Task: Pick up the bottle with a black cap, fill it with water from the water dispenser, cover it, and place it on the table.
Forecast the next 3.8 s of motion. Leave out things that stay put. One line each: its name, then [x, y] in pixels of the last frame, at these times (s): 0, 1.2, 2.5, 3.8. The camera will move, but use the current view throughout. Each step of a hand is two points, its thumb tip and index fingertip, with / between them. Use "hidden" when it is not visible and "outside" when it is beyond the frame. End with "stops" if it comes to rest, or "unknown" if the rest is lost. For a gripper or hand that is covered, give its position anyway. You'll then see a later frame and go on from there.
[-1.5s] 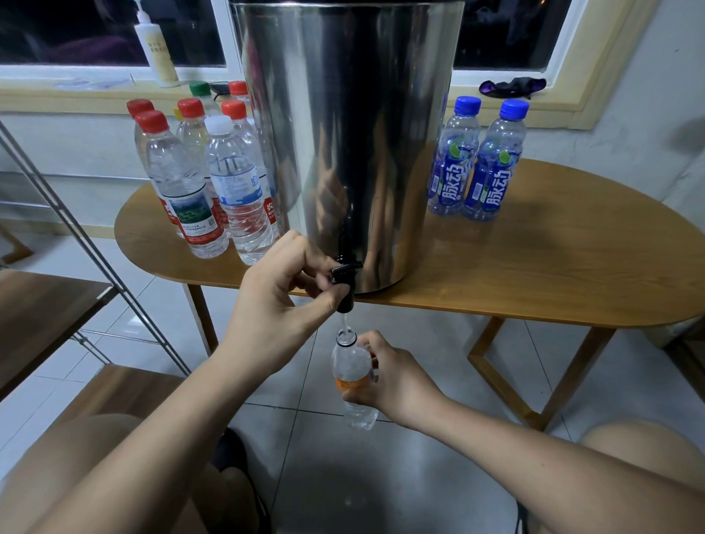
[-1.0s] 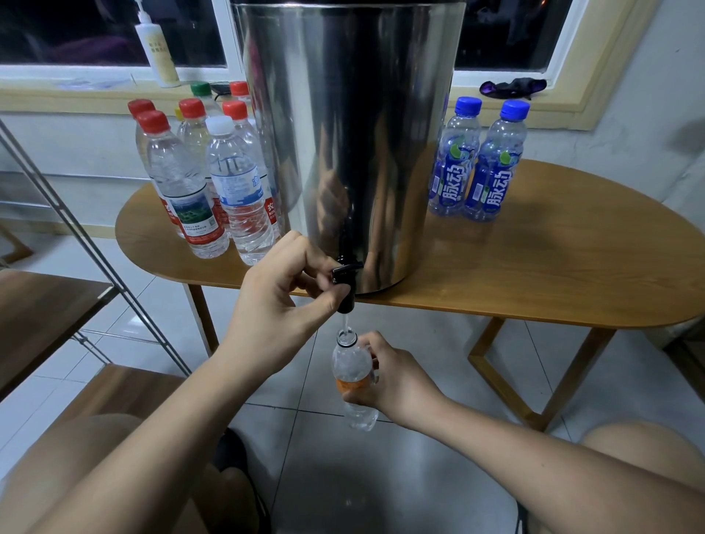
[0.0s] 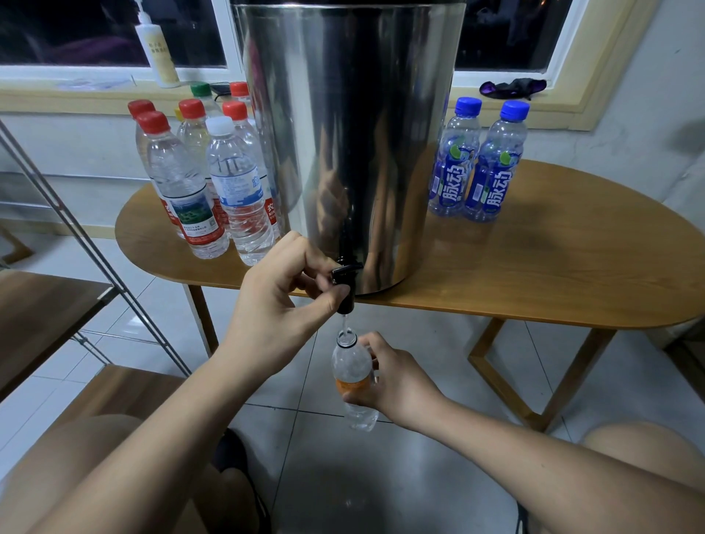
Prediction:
clear bottle with orange label: [355, 382] [355, 382] [354, 380] [370, 388]
black dispenser tap lever: [345, 273] [345, 272] [341, 258] [341, 258]
left hand: [342, 288]/[328, 282] [342, 288]/[327, 282] [315, 281]/[314, 263] [337, 331]/[324, 317]
right hand: [344, 397]/[356, 352] [341, 396]/[355, 350] [341, 391]/[355, 347] [356, 407]/[367, 350]

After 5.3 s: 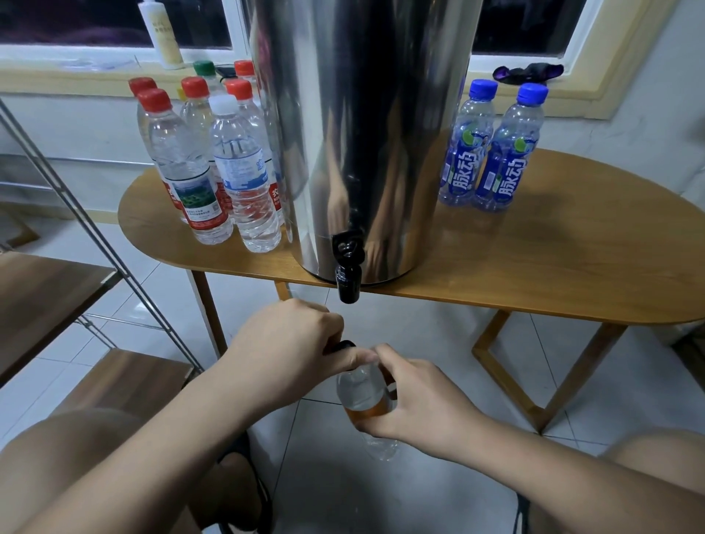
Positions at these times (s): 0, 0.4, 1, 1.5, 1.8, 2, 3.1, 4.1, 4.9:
clear bottle with orange label: [368, 404] [372, 403] [369, 399] [371, 398] [371, 399] [369, 400] [371, 402] [401, 354] [356, 347]
black bottle cap: [345, 348] [355, 353] [355, 350] [356, 349] [357, 351] [355, 349] [356, 350] [411, 282] [422, 287]
left hand: [380, 358]/[319, 352] [352, 368]/[381, 342] [350, 371]/[370, 322] [372, 373]/[377, 324] [360, 369]/[377, 337] [372, 366]/[367, 342] [364, 364]/[375, 338] [355, 327]/[365, 305] [344, 388]/[350, 334]
right hand: [354, 423]/[362, 370] [356, 419]/[362, 360] [355, 415]/[364, 362] [357, 414]/[366, 359] [359, 414]/[365, 356] [354, 417]/[362, 359] [358, 416]/[367, 362] [387, 373]/[399, 308] [390, 373]/[397, 299]

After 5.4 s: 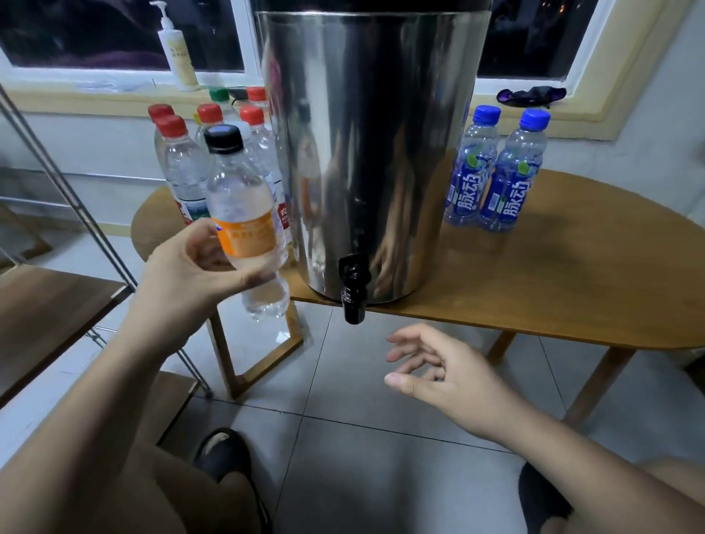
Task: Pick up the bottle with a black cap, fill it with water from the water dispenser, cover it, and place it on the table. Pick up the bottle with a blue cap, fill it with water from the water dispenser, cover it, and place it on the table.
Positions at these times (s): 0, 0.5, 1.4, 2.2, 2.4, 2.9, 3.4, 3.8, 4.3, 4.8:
clear bottle with orange label: [247, 231] [260, 210] [264, 197] stops
black bottle cap: [224, 138] [242, 127] [246, 117] stops
blue-labeled plastic bottle: [512, 178] [512, 178] [512, 178] [512, 178] [517, 174] [506, 203] [454, 274] [407, 370] [386, 413] [403, 428]
blue bottle cap: [535, 119] [535, 119] [535, 119] [535, 119] [539, 118] [536, 136] [485, 195] [399, 307] [362, 361] [377, 373]
left hand: [276, 279]/[253, 238] [286, 250]/[250, 217] [288, 260]/[260, 245] [349, 350]/[338, 339] [357, 360]/[346, 345] [361, 363]/[351, 346] [361, 365]/[349, 348] [368, 376]/[357, 352] [363, 371]/[362, 349] [370, 382]/[384, 355]
right hand: [390, 379]/[391, 343] [393, 383]/[390, 351] [402, 367]/[401, 341] [487, 208]/[541, 183] [485, 196]/[529, 171] [479, 215]/[510, 192] [427, 308]/[449, 262] [394, 398]/[408, 351] [374, 435]/[385, 370] [375, 422]/[384, 370]

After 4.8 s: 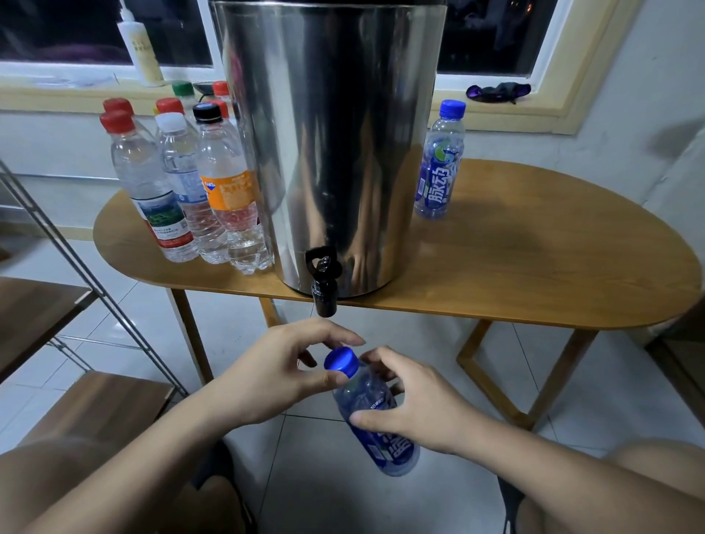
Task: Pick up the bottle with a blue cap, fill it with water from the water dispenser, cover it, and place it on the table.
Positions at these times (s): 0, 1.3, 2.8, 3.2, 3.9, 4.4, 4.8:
blue-labeled plastic bottle: [374, 416] [364, 401] [350, 385] [342, 378] stops
blue bottle cap: [342, 362] [320, 350] [259, 280] [260, 282] hidden hidden hidden
left hand: [344, 374]/[357, 347] [333, 351]/[314, 348] [317, 284]/[309, 249] [320, 274]/[322, 255] [313, 300]/[328, 266] stops
right hand: [351, 414]/[359, 362] [341, 409]/[354, 361] [334, 385]/[354, 343] [328, 378]/[348, 338] [325, 379]/[345, 337] stops

